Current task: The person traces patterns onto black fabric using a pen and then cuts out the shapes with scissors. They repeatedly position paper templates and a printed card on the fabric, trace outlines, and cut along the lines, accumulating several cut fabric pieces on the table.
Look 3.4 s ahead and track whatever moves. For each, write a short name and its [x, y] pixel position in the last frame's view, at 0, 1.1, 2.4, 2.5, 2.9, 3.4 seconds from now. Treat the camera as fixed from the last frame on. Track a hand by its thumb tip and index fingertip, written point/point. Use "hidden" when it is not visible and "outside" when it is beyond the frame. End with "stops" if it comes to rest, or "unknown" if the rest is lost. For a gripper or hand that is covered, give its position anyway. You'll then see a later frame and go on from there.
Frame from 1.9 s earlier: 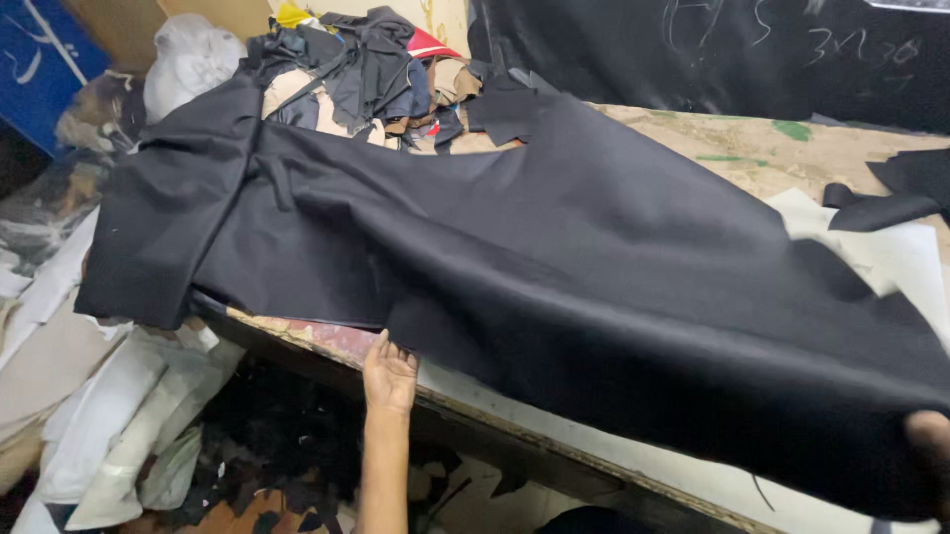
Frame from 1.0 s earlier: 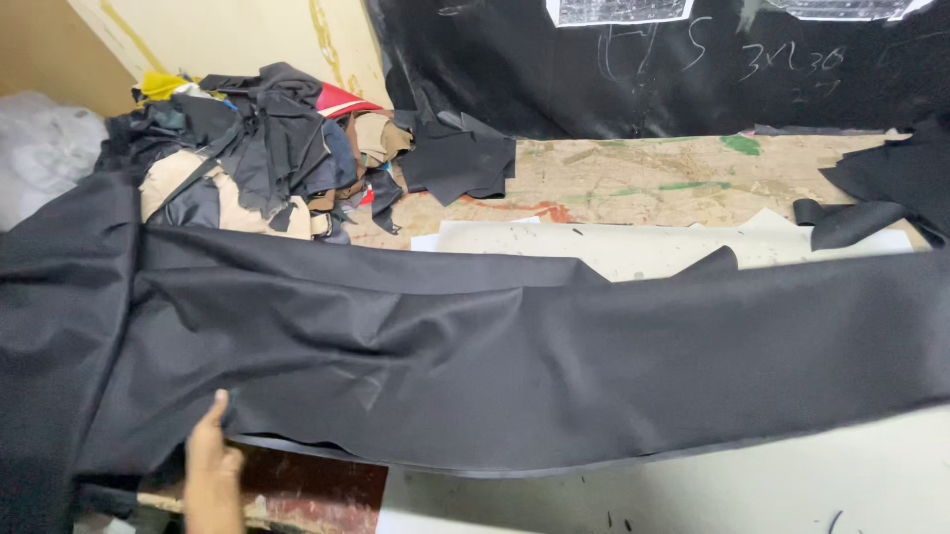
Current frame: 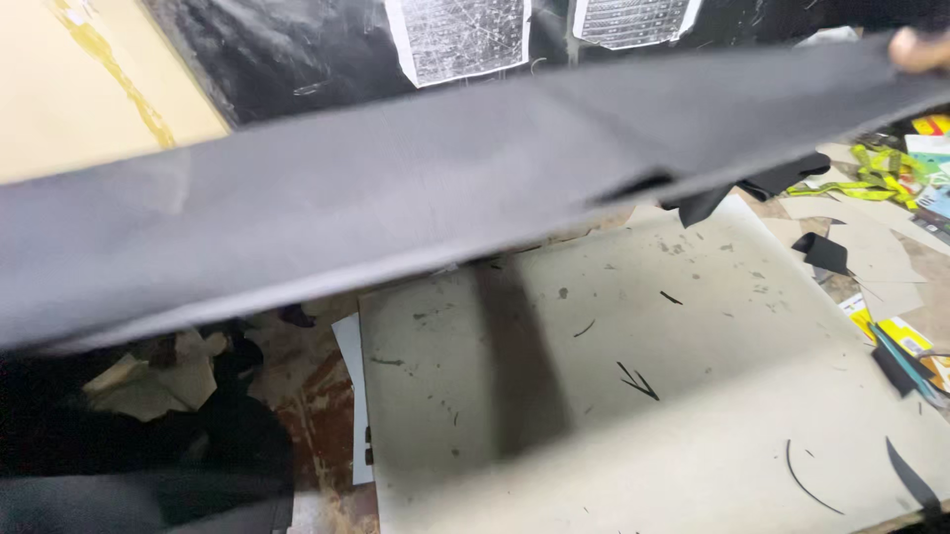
large black fabric sheet: [401, 200] [399, 357] [424, 340] stops
right hand: [813, 122]/[830, 145] [813, 427]/[825, 425] [651, 495]/[630, 440] [653, 493]/[627, 450] [698, 483]/[696, 424] [701, 449]/[698, 393]

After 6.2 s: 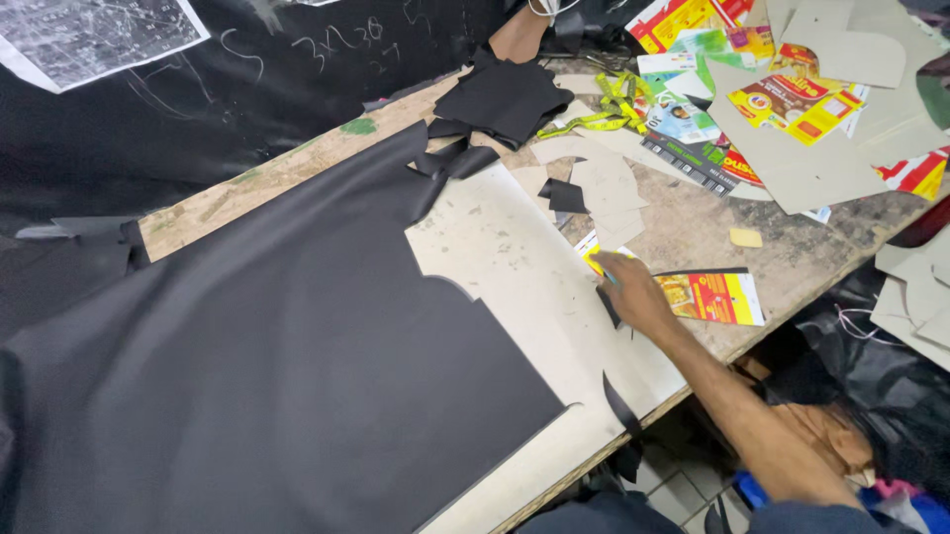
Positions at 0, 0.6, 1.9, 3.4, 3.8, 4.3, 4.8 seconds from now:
square yellow printed card template: [600, 255] [600, 255] [609, 245] [490, 375] [490, 376] [490, 374] [488, 382]
blue pen-shaped cutter: [610, 277] [610, 277] [610, 277] [610, 277] [593, 270] [595, 260] [537, 388]
left hand: [351, 505]/[345, 495] [555, 411]/[560, 395] [595, 382]/[608, 370] [490, 433]/[464, 375] [491, 432]/[464, 377] [487, 428]/[465, 377] [469, 413]/[464, 383]
right hand: [601, 283]/[595, 256] [622, 192]/[613, 179] [637, 248]/[644, 229] [519, 322]/[508, 308] [600, 284]/[599, 262] [600, 268]/[603, 259] [550, 386]/[528, 379]

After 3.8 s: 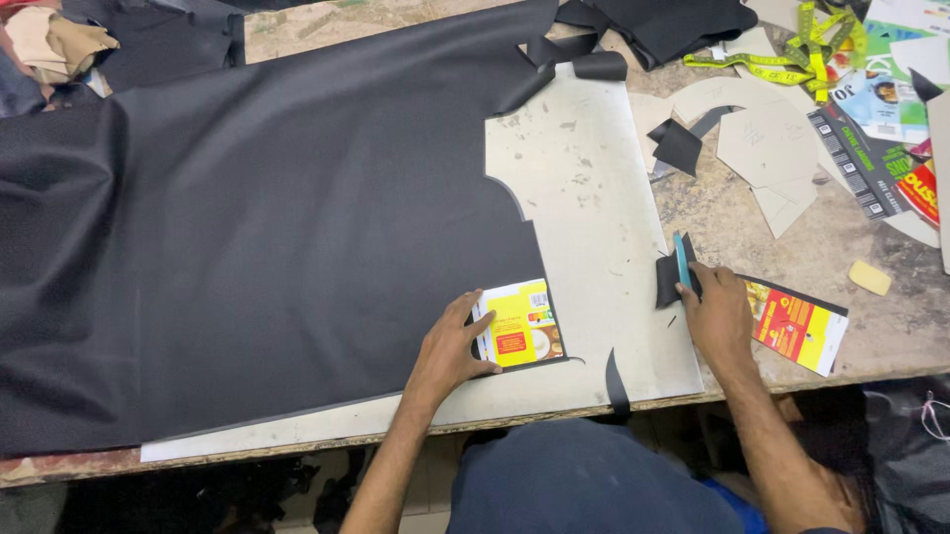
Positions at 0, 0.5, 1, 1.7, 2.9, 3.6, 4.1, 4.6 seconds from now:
square yellow printed card template: [520, 323] [521, 321] [517, 327] [522, 322] [523, 324] [525, 330] [539, 321] [544, 321]
blue pen-shaped cutter: [683, 267] [691, 256] [561, 355] [537, 362] [515, 277] [655, 278] [500, 321] [504, 329]
left hand: [496, 375]/[495, 314] [494, 370]/[495, 314] [484, 348]/[492, 319] [488, 352]/[493, 318] [512, 351]/[510, 314] [503, 351]/[518, 314] [492, 295]/[528, 291] [501, 297]/[530, 296]
right hand: [682, 286]/[694, 262] [692, 268]/[701, 260] [573, 363]/[555, 345] [526, 381]/[502, 369] [500, 289]/[479, 285] [643, 284]/[625, 264] [479, 322]/[482, 302] [491, 337]/[491, 318]

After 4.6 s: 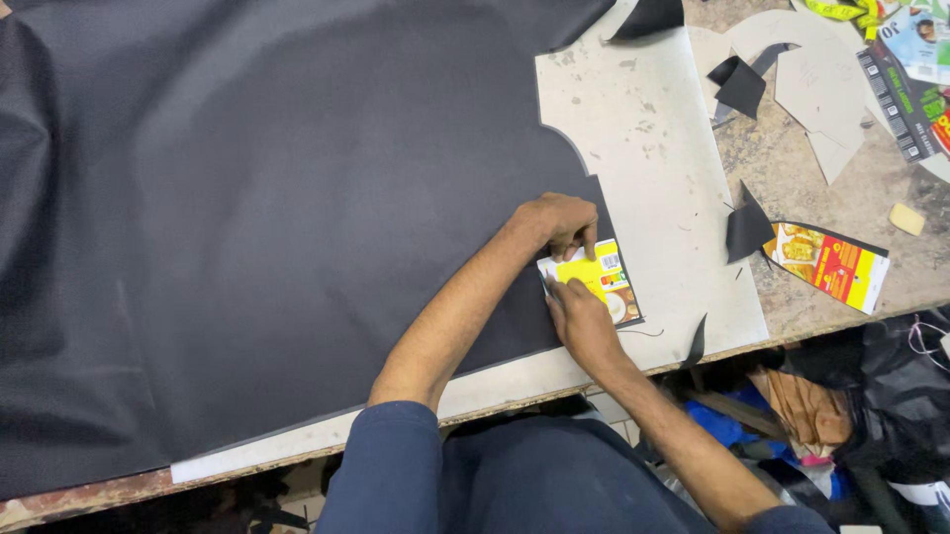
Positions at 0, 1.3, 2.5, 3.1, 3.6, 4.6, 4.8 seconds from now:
square yellow printed card template: [592, 286] [468, 305] [489, 305] [487, 306] [487, 309] [502, 307] [500, 304]
blue pen-shaped cutter: [554, 297] [613, 292] [619, 333] [546, 356] [542, 354] [544, 275] [504, 261]
square black fabric piece: hidden [575, 295] [674, 271] stops
left hand: [558, 263]/[589, 262] [451, 292]/[448, 265] [472, 291]/[472, 261] [470, 292]/[470, 262] [469, 293]/[472, 264] [499, 329]/[509, 289] [501, 325]/[500, 291]
right hand: [554, 308]/[552, 288] [605, 303]/[622, 297] [616, 336]/[617, 317] [547, 364]/[535, 341] [543, 365]/[533, 344] [532, 287]/[508, 269] [483, 272]/[463, 262]

